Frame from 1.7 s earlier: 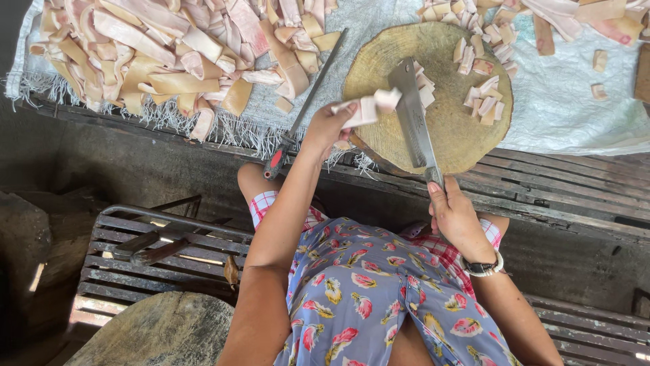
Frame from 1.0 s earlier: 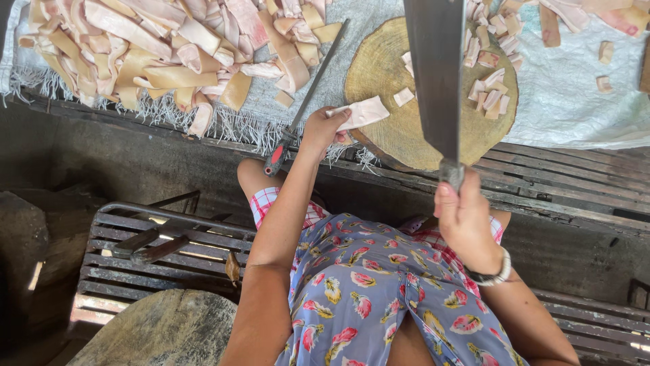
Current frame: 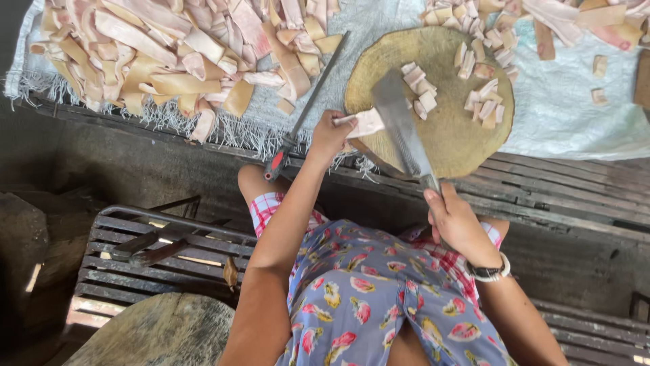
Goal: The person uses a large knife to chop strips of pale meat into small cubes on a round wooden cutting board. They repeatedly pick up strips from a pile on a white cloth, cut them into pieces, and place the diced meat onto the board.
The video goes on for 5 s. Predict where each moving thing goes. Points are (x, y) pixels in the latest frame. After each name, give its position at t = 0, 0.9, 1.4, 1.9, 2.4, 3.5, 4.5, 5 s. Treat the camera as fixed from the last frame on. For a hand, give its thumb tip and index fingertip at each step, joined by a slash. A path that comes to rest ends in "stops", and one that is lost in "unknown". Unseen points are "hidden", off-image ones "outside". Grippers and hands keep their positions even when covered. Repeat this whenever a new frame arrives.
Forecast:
steel cleaver: (404, 134) (435, 93) (419, 102) (400, 126) (383, 138) (423, 114) (402, 124) (430, 122)
pale pink meat strip: (362, 123) (364, 123) (361, 125) (363, 127) (351, 127) (339, 112) hidden hidden
long tan-skinned meat strip: (288, 62) (288, 62) (288, 62) (288, 62) (288, 62) (288, 62) (284, 69) (360, 124)
heap of diced meat: (419, 89) (419, 89) (419, 89) (419, 89) (419, 89) (420, 92) (431, 82) (431, 82)
left hand: (354, 119)/(344, 116) (354, 125)/(347, 114) (357, 126)/(345, 117) (360, 125)/(350, 119) (350, 129)/(340, 123) (344, 114)/(333, 112) (284, 53)/(290, 53) (355, 145)/(355, 119)
right hand: (428, 193)/(430, 197) (441, 189)/(442, 185) (436, 195)/(441, 184) (423, 191)/(429, 195) (404, 194)/(420, 188) (440, 178)/(443, 181) (422, 190)/(426, 195) (444, 187)/(441, 191)

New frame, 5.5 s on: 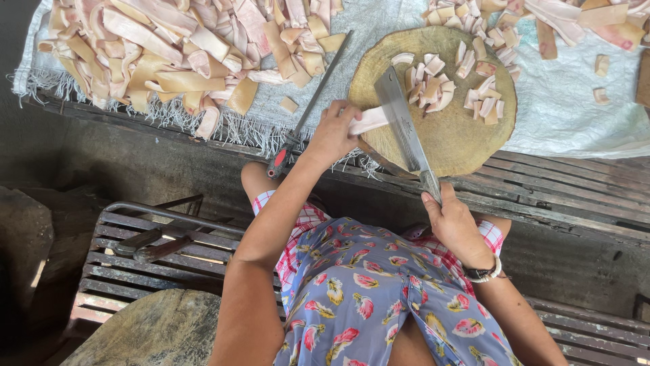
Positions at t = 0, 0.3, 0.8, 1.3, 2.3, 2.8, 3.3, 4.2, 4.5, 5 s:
steel cleaver: (404, 129) (416, 101) (425, 104) (414, 106) (415, 112) (406, 130) (402, 134) (410, 101) (387, 132) (413, 100)
left hand: (350, 139)/(356, 119) (342, 142)/(346, 125) (345, 140)/(348, 126) (348, 139)/(351, 126) (362, 129)/(363, 122) (352, 136)/(356, 132) (363, 136)/(364, 129) (362, 134)/(355, 125) (358, 138)/(351, 132) (335, 114)/(342, 96)
right hand: (423, 192)/(435, 184) (436, 192)/(445, 179) (444, 193)/(455, 176) (435, 196)/(448, 175) (439, 192)/(444, 177) (436, 203)/(447, 202) (425, 201)/(436, 205) (425, 196)/(437, 184) (421, 201)/(428, 197) (433, 194)/(442, 175)

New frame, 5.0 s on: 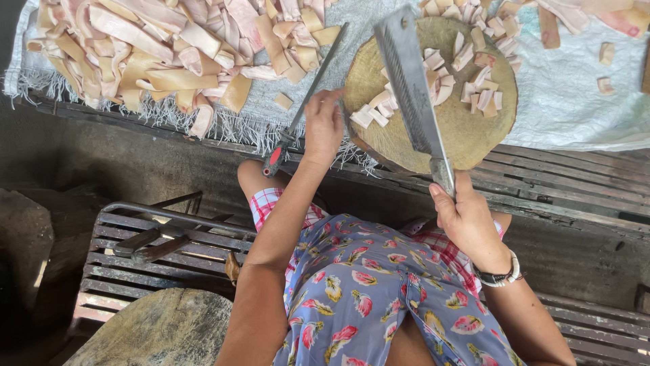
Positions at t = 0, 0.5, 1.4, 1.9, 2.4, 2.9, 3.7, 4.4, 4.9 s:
steel cleaver: (412, 96) (391, 135) (397, 121) (413, 103) (396, 141) (425, 93) (424, 94) (386, 141) (444, 91)
short pink meat strip: (261, 72) (261, 72) (260, 77) (363, 102) (367, 117) (363, 117) (368, 115) (358, 122) hidden
left hand: (334, 111)/(341, 92) (335, 121)/(332, 111) (272, 82)/(262, 79) (365, 112)/(359, 95) (355, 130)/(352, 117) (359, 125)/(353, 113) (361, 126)/(355, 112) (354, 128)/(347, 117) (370, 106)/(370, 93)
right hand: (433, 191)/(442, 172) (433, 193)/(445, 180) (427, 186)/(433, 186) (428, 178)/(437, 175) (419, 201)/(436, 190) (439, 191)/(451, 188) (437, 195)/(449, 185) (416, 205)/(430, 194) (447, 175)/(458, 170)

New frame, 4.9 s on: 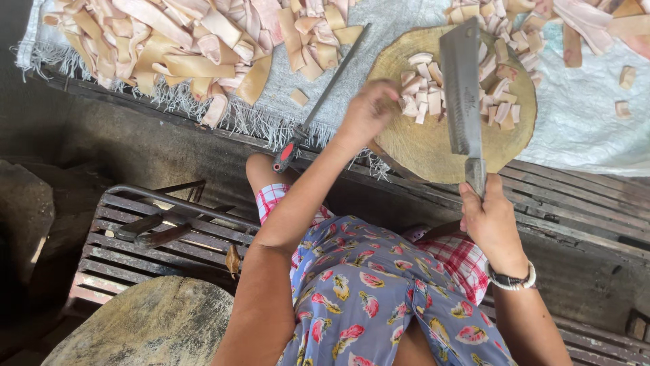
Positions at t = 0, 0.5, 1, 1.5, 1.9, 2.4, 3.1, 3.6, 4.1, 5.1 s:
steel cleaver: (464, 102) (402, 112) (431, 86) (436, 121) (433, 108) (443, 97) (428, 85) (419, 119) (410, 138) (416, 135)
wide tan-skinned meat strip: (254, 80) (268, 71) (391, 92) (388, 116) (386, 117) (392, 116) (393, 114) (385, 116) (388, 123) (381, 116)
left hand: (386, 111)/(389, 98) (271, 87)/(253, 80) (366, 124)/(361, 107) (358, 139)/(359, 125) (365, 137)/(367, 123) (373, 137)/(373, 119) (374, 134)/(373, 122) (374, 132)/(370, 121) (376, 133)/(370, 119) (371, 125)/(370, 112)
right hand: (461, 186)/(472, 182) (423, 175)/(436, 169) (447, 158)/(455, 159) (443, 202)/(460, 196) (446, 200)/(462, 187) (453, 198)/(464, 187) (439, 180)/(457, 171) (435, 189)/(442, 190) (428, 198)/(444, 183) (437, 203)/(443, 200)

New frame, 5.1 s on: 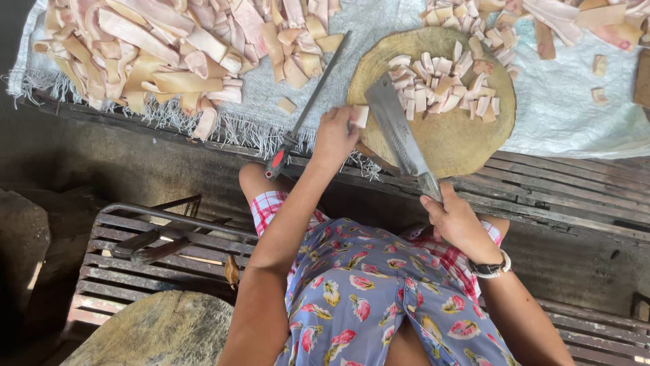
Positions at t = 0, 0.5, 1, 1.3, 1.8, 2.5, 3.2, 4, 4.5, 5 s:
steel cleaver: (399, 132) (409, 98) (390, 125) (416, 104) (404, 110) (504, 21) (365, 30) (406, 39) (431, 86) (413, 114)
wide tan-skinned meat strip: (359, 116) (365, 115) (366, 118) (381, 118) hidden hidden hidden hidden hidden hidden
narrow tan-skinned meat strip: (273, 50) (273, 50) (273, 50) (273, 50) (273, 50) (273, 50) (265, 35) (347, 71) (364, 111) (361, 118)
heap of diced meat: (435, 84) (435, 84) (435, 84) (435, 84) (450, 70) (532, 37) stops
left hand: (355, 125)/(353, 112) (362, 124)/(354, 107) (365, 128)/(363, 116) (376, 123)/(380, 114) (336, 117)/(334, 107) (331, 117)/(333, 104) (278, 57)/(266, 53) (349, 73)/(351, 68) (350, 124)/(343, 120) (347, 122)/(343, 117)
right hand: (423, 198)/(430, 195) (426, 188)/(437, 179) (416, 196)/(424, 188) (435, 178)/(451, 165) (440, 166)/(451, 153) (505, 89)/(524, 87) (389, 88)/(402, 83) (416, 101)/(421, 103) (445, 176)/(456, 165) (435, 188)/(450, 177)

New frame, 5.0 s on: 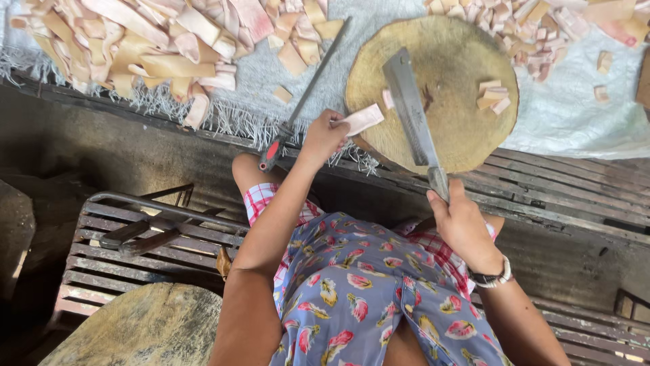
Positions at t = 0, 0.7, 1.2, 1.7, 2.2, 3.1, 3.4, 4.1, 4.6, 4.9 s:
steel cleaver: (412, 117) (415, 104) (410, 111) (400, 125) (388, 130) (331, 22) (332, 22) (430, 108) (451, 80) (417, 120)
flat pink meat strip: hidden hidden hidden hidden hidden (283, 42) (285, 56) (364, 91) (369, 106) (369, 111)
left hand: (345, 122)/(341, 117) (357, 121)/(346, 116) (354, 124)/(349, 117) (360, 119)/(350, 113) (355, 124)/(345, 120) (294, 55)/(277, 41) (275, 52)/(272, 50) (350, 90)/(354, 82) (347, 114)/(345, 101) (345, 114)/(344, 102)
right hand: (432, 193)/(448, 181) (429, 197)/(444, 191) (434, 200)/(448, 191) (427, 199)/(438, 188) (417, 202)/(429, 194) (360, 82)/(373, 76) (365, 88)/(377, 78) (444, 179)/(451, 172) (449, 179)/(463, 167) (436, 193)/(448, 185)

